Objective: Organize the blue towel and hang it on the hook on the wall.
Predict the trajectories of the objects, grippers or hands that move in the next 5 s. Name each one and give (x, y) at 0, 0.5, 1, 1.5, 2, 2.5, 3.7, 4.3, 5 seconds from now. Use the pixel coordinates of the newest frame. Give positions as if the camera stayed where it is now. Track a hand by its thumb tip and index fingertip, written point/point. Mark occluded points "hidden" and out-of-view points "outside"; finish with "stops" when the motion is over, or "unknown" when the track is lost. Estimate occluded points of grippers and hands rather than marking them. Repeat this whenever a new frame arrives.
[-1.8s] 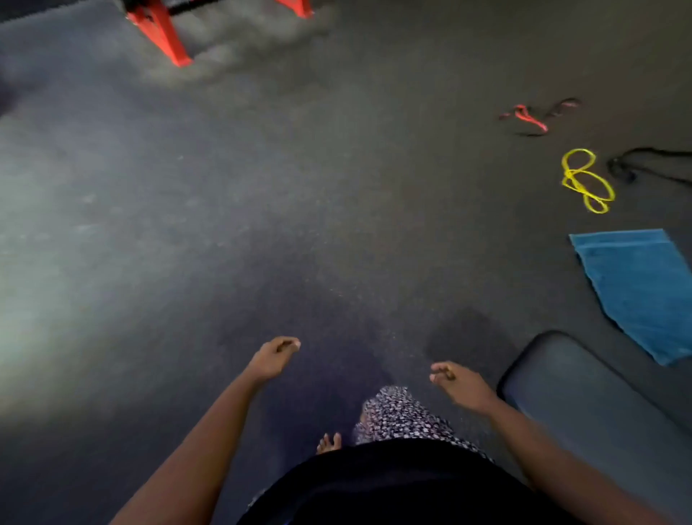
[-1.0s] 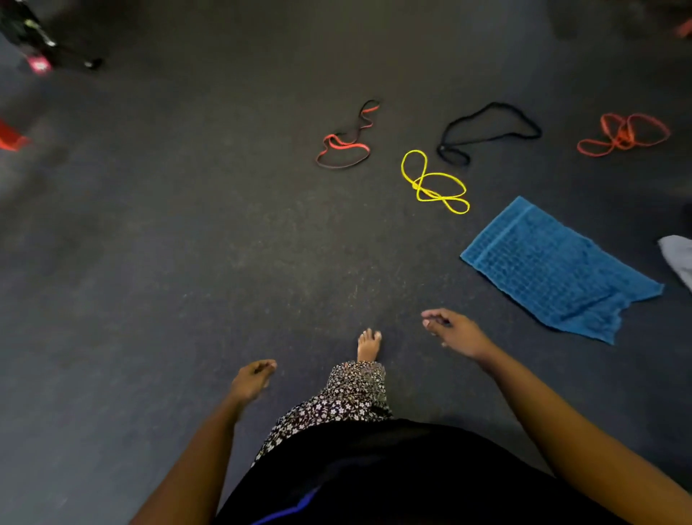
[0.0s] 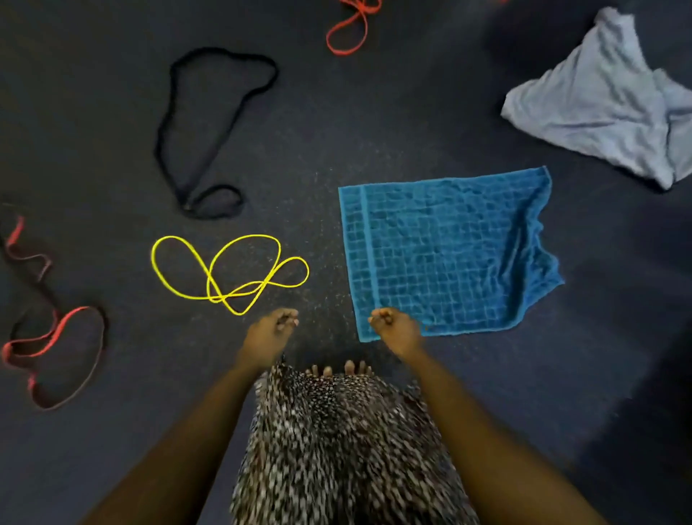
blue towel: (449, 255) (440, 252) (448, 237) (274, 291) (266, 335) (435, 422) outside outside hidden
left hand: (296, 322)/(299, 317) (331, 306)/(334, 292) (388, 251)/(406, 232) (193, 264)/(173, 98) unknown
right hand: (365, 319)/(370, 319) (356, 324)/(365, 311) (404, 269)/(410, 234) (254, 201)/(247, 191) unknown

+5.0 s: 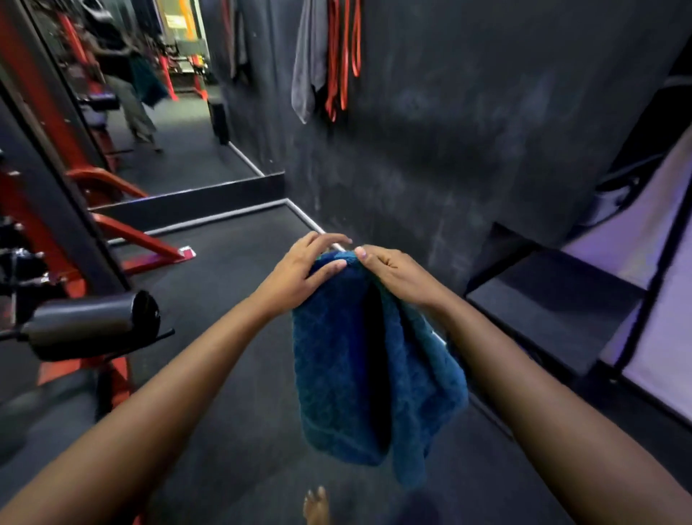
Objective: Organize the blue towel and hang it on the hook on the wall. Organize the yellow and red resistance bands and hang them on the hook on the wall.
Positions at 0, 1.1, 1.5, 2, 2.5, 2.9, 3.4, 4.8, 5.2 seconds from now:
blue towel: (373, 363) (342, 89) (369, 43) (401, 3) outside outside outside outside outside
left hand: (342, 252)/(346, 234) (342, 31)/(343, 30) outside outside outside outside outside (371, 50)/(393, 46) (387, 162)/(405, 177)
right hand: (354, 242)/(343, 254) (359, 27)/(360, 24) outside outside outside outside outside (401, 56)/(409, 51) (390, 197)/(400, 202)

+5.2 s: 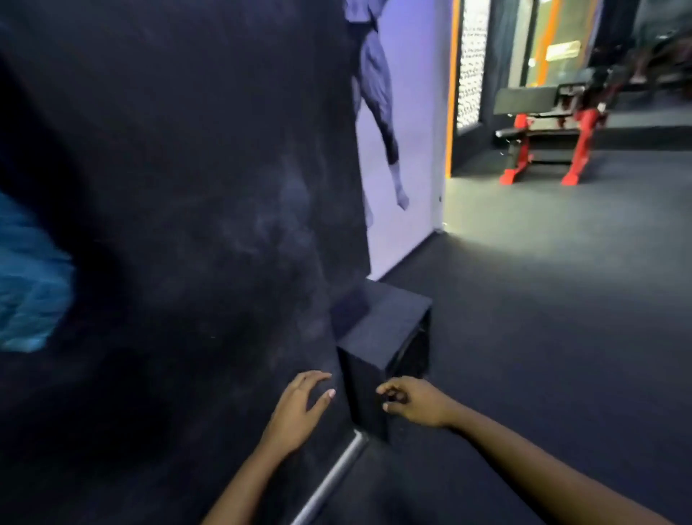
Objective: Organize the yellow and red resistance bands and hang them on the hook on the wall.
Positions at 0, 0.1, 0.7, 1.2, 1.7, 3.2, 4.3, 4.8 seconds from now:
left hand: (357, 385)/(344, 373) (406, 370)/(396, 361) (556, 339)/(554, 341) (659, 277)/(656, 284) outside outside unknown
right hand: (393, 403)/(388, 390) (455, 405)/(450, 396) (679, 441)/(677, 445) outside outside unknown

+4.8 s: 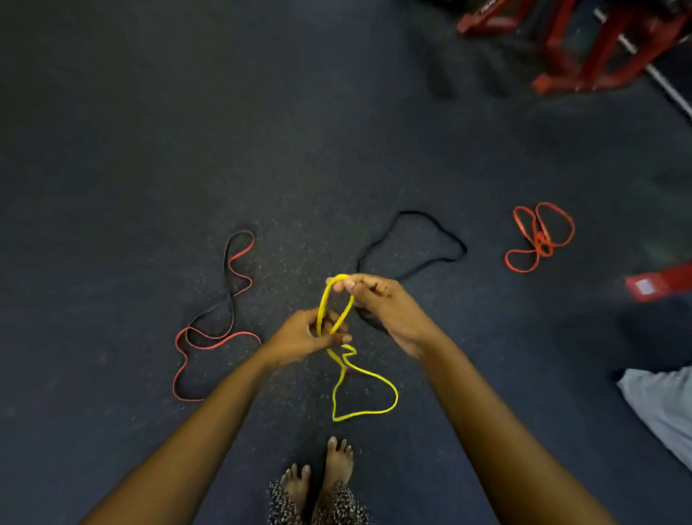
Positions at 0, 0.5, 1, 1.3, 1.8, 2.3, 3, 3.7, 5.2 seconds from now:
yellow resistance band: (346, 352) (289, 338) (226, 319) (218, 305) (222, 390) (64, 485) outside (71, 520) outside
red and black resistance band: (220, 323) (220, 323) (220, 323) (220, 323) (220, 323) (220, 323) (220, 323) (159, 337) outside
left hand: (340, 345)/(340, 338) (260, 328)/(251, 346) (230, 335)/(216, 348) (174, 346)/(164, 367) (203, 308)/(187, 346) outside (89, 508)/(103, 516) (80, 486)/(90, 486) outside
right hand: (347, 282)/(333, 288) (335, 317)/(321, 326) (248, 312)/(246, 318) (296, 286)/(301, 312) (239, 298)/(237, 320) (168, 419)/(161, 401) (190, 413)/(194, 405) (128, 416)/(132, 408) outside

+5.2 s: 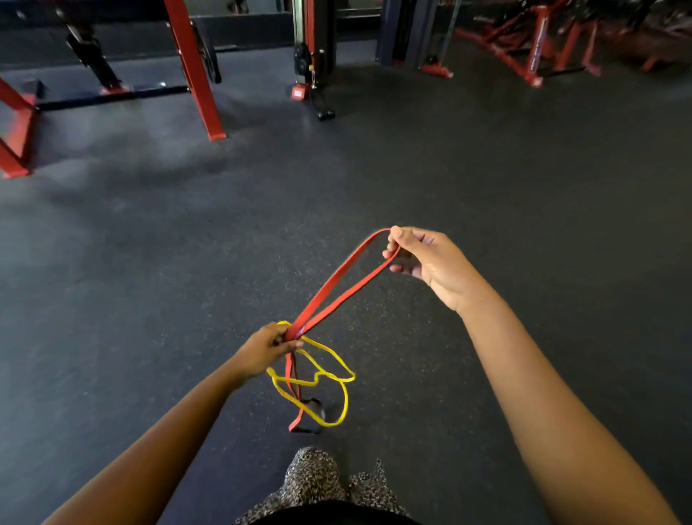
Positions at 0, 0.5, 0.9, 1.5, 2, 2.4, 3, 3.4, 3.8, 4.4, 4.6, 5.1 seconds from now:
yellow resistance band: (314, 379) (297, 389) (290, 387) (230, 409) (86, 440) outside outside hidden hidden hidden hidden hidden
red and black resistance band: (319, 308) (301, 355) (297, 324) (316, 333) (199, 380) outside outside hidden hidden hidden hidden hidden
left hand: (308, 345)/(298, 349) (317, 317)/(317, 324) (285, 291)/(286, 302) (234, 330)/(231, 349) (33, 435)/(30, 443) outside unknown
right hand: (392, 233)/(388, 245) (292, 354)/(294, 340) (289, 336)/(288, 337) (309, 330)/(316, 335) (167, 374)/(176, 358) outside outside unknown

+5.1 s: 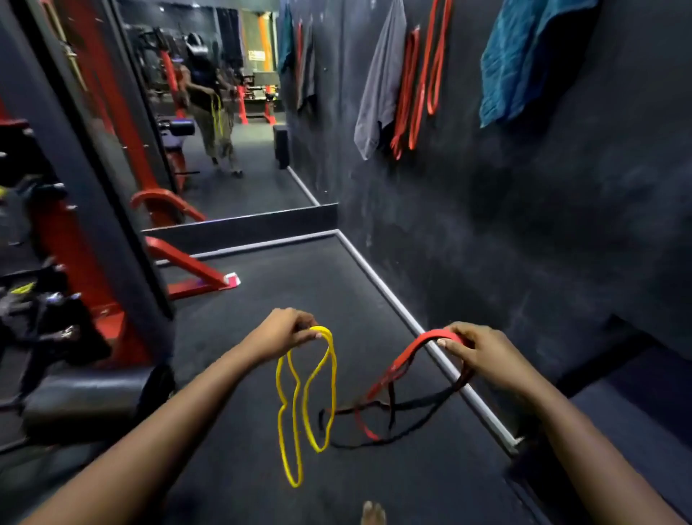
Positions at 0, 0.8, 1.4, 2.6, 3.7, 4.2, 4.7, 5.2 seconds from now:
yellow resistance band: (305, 395) (369, 160) (417, 86) (344, 69) (369, 43) (356, 50) (345, 51) (345, 51)
red and black resistance band: (405, 379) (411, 145) (418, 103) (355, 79) (374, 58) (356, 55) (347, 44) outside
left hand: (322, 335)/(310, 342) (403, 109)/(402, 111) (430, 37)/(431, 35) (345, 42)/(346, 40) (369, 15)/(367, 20) (354, 20)/(357, 19) (346, 31)/(347, 32) outside
right hand: (439, 343)/(438, 349) (414, 109)/(417, 106) (429, 42)/(431, 46) (354, 36)/(357, 41) (373, 16)/(379, 18) (358, 24)/(359, 26) (347, 32)/(347, 30) outside

